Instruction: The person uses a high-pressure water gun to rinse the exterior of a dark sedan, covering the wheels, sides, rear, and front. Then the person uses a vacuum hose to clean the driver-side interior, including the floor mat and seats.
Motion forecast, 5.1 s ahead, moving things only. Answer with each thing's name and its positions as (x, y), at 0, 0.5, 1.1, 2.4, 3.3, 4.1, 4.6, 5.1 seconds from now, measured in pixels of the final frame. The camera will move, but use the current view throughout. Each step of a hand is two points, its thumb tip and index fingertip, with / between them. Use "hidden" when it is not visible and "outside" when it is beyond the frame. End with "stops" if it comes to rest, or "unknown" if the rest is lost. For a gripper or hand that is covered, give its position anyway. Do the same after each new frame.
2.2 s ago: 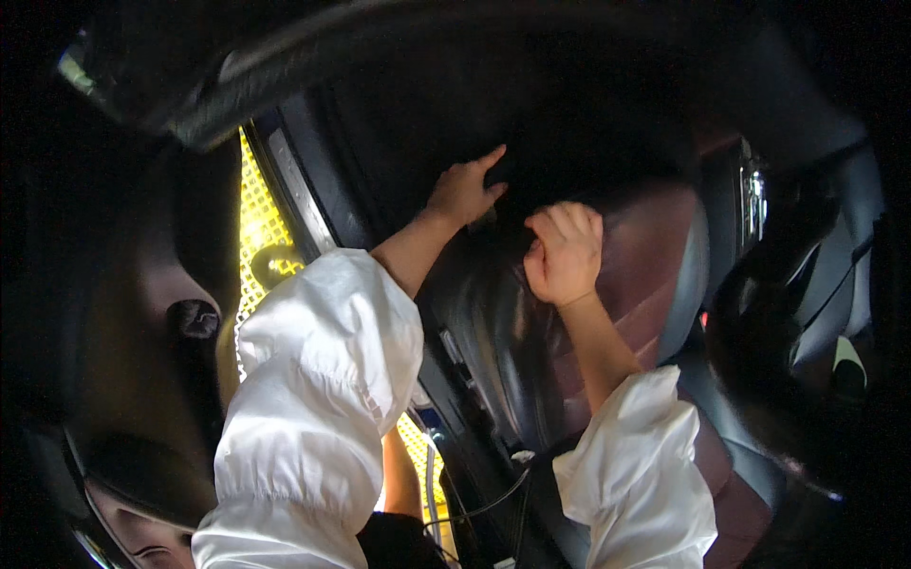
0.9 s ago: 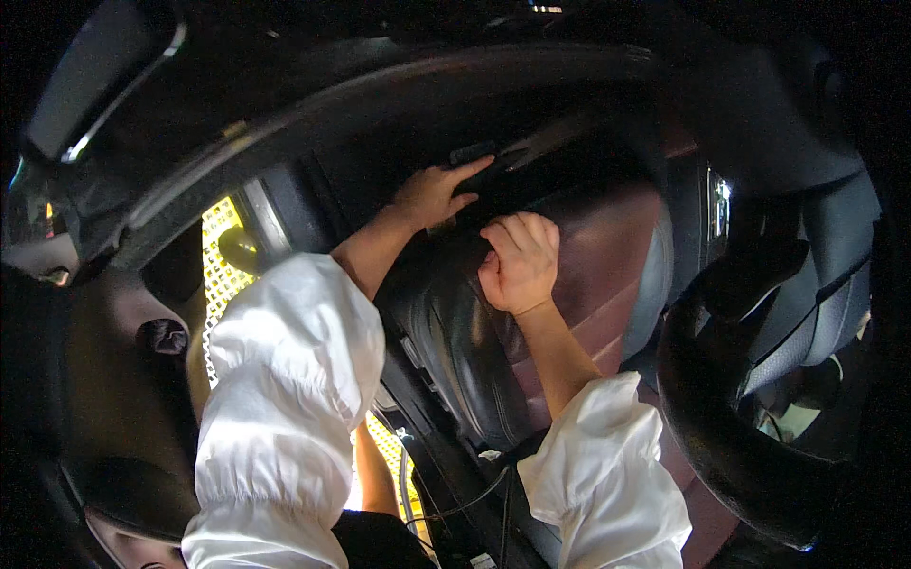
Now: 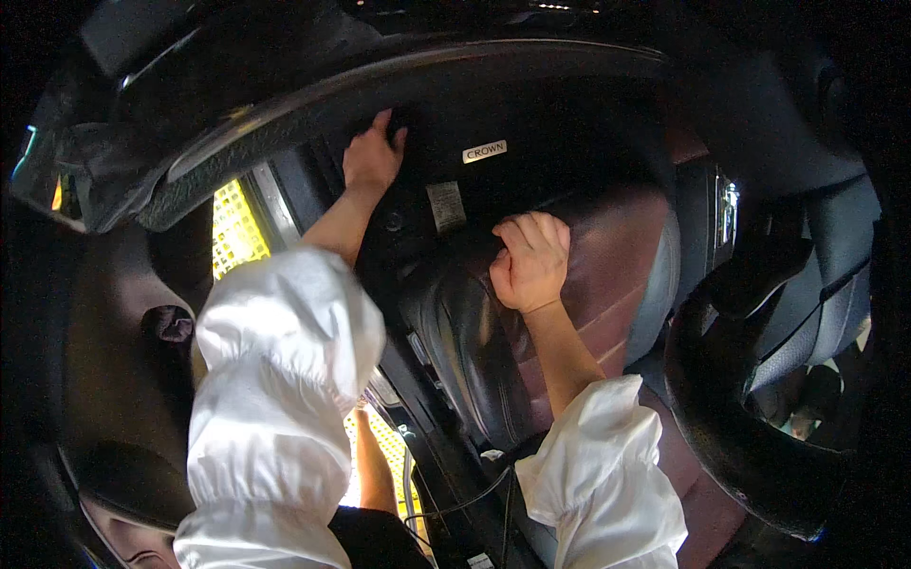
black vacuum hose with nozzle: (390, 139) (381, 158) (382, 293) (390, 173) (442, 133) (473, 123) (450, 104) (447, 102)
left hand: (402, 132)/(389, 102) (395, 154)/(371, 119) (393, 262)/(361, 222) (401, 170)/(392, 136) (465, 122)/(449, 90) (481, 138)/(472, 101) (452, 118)/(442, 84) (452, 116)/(433, 77)

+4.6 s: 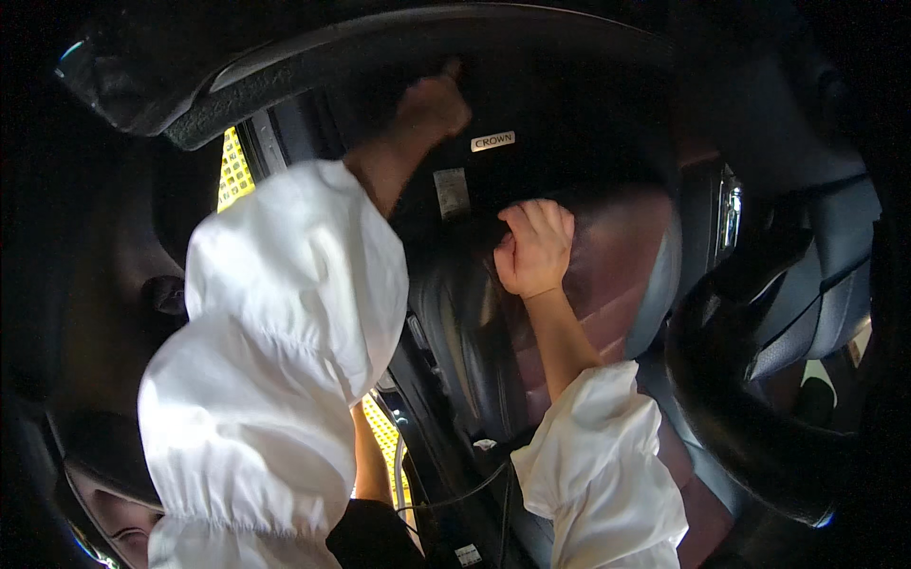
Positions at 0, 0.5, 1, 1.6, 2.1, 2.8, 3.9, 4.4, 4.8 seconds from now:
black vacuum hose with nozzle: (458, 92) (454, 90) (419, 206) (508, 139) (493, 189) (380, 254) (319, 220) (335, 245) (352, 367)
left hand: (460, 106)/(451, 73) (459, 103)/(442, 66) (404, 235)/(453, 178) (515, 148)/(510, 109) (469, 205)/(512, 175) (379, 262)/(392, 197) (338, 236)/(304, 171) (355, 259)/(327, 190) (366, 387)/(348, 320)

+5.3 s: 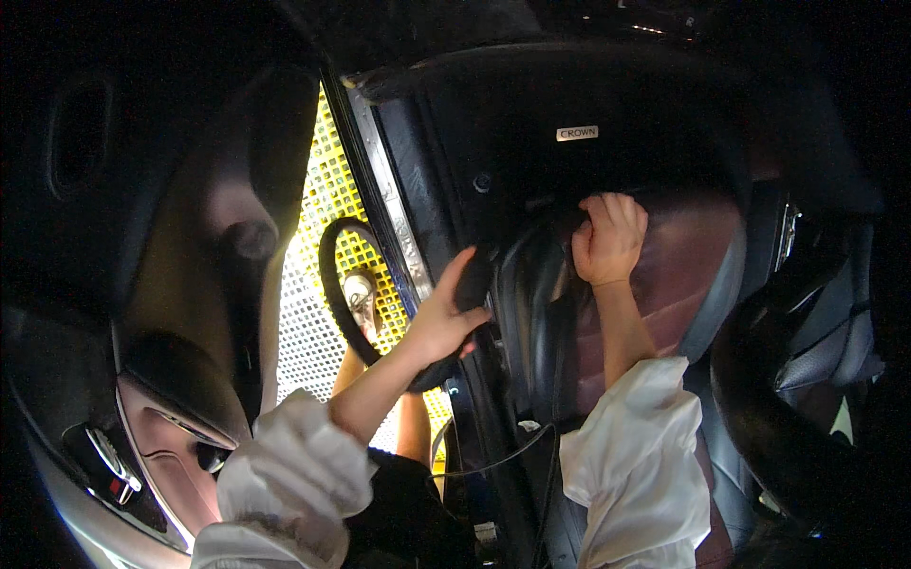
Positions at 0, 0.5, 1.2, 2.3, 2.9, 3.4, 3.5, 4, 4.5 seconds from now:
black vacuum hose with nozzle: (464, 299) (462, 209) (485, 214) (531, 163) (499, 73) (483, 60) (479, 58) (463, 46) (430, 265)
left hand: (486, 319)/(473, 251) (472, 232)/(452, 168) (495, 234)/(492, 175) (524, 181)/(533, 125) (491, 84)/(497, 40) (514, 55)/(532, 25) (527, 64)/(545, 31) (460, 60)/(468, 24) (458, 268)/(471, 198)

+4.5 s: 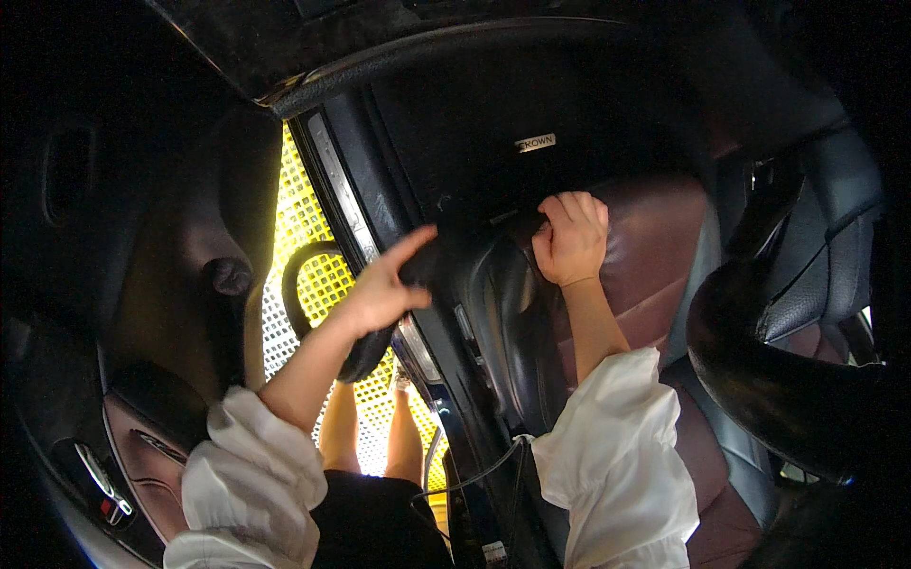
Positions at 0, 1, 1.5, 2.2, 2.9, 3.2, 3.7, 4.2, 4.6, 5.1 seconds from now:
black vacuum hose with nozzle: (399, 292) (512, 172) (358, 289) (415, 405) (383, 417) (358, 297) (323, 221) (335, 250) (309, 250) (285, 193)
left hand: (426, 292)/(433, 222) (501, 189)/(522, 144) (364, 304)/(365, 230) (441, 386)/(417, 333) (390, 377)/(397, 341) (358, 318)/(358, 276) (314, 208)/(344, 171) (294, 303)/(335, 236) (310, 198)/(332, 163) (355, 148)/(356, 97)

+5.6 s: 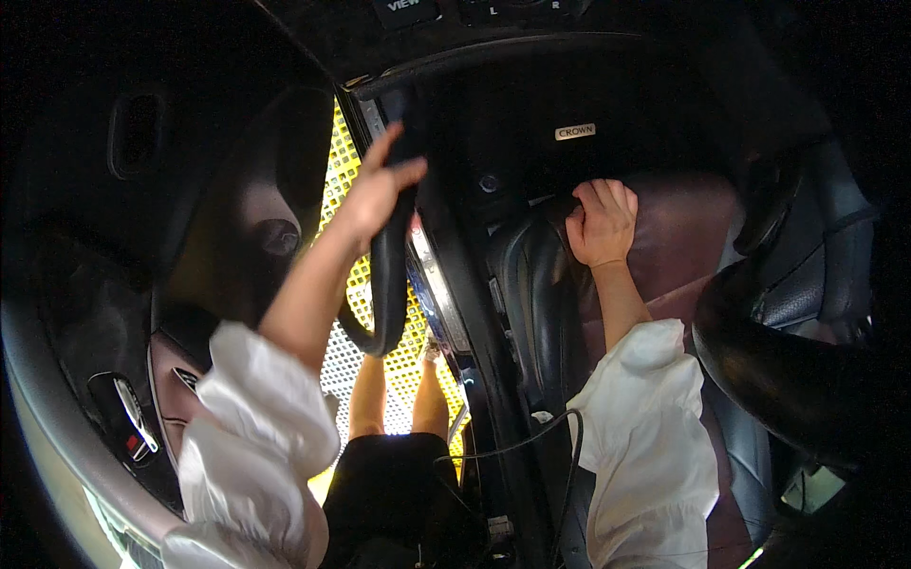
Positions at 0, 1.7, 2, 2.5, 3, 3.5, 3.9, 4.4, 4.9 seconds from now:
black vacuum hose with nozzle: (390, 249) (534, 69) (557, 169) (428, 164) (455, 375) (460, 344) (465, 479) (454, 509) (456, 459)
left hand: (424, 167)/(404, 131) (524, 86)/(527, 46) (537, 179)/(572, 138) (413, 179)/(473, 148) (436, 400)/(459, 355) (449, 388)/(474, 324) (474, 445)/(472, 412) (266, 455)/(262, 435) (284, 436)/(272, 417)
right hand: (580, 208)/(578, 193) (575, 209)/(575, 190) (578, 210)/(579, 192) (578, 201)/(579, 187) (578, 359)/(593, 350) (471, 457)/(471, 448) (496, 444)/(513, 423) (536, 474)/(534, 469) (523, 436)/(522, 430)

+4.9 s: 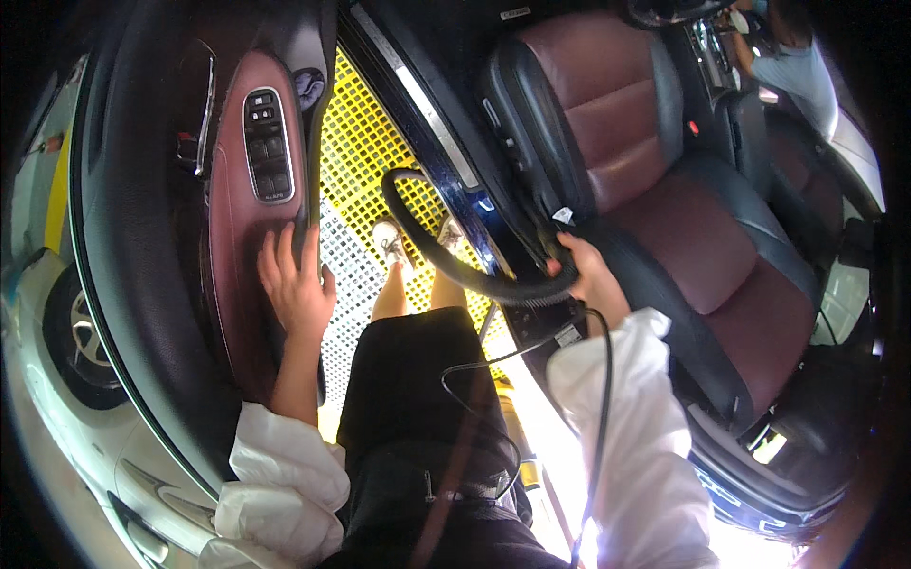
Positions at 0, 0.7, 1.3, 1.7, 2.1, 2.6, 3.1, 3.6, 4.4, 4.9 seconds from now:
black vacuum hose with nozzle: (498, 289) (407, 248) (539, 383) (488, 329) (538, 388) (605, 216) (634, 247) (615, 258) (760, 373) (803, 222)
left hand: (320, 265)/(310, 226) (321, 274)/(311, 232) (332, 277)/(320, 237) (329, 277)/(318, 237) (331, 273)/(317, 235) (329, 273)/(318, 232) (327, 273)/(314, 234) (326, 274)/(310, 239) (345, 264)/(327, 228) (352, 265)/(332, 229)
right hand: (555, 237)/(552, 238) (471, 199)/(500, 214) (608, 284)/(604, 274) (544, 257)/(541, 250) (597, 318)/(614, 288) (672, 199)/(675, 201) (691, 197)/(696, 191) (692, 195)/(697, 183) (818, 247)/(815, 201) unknown

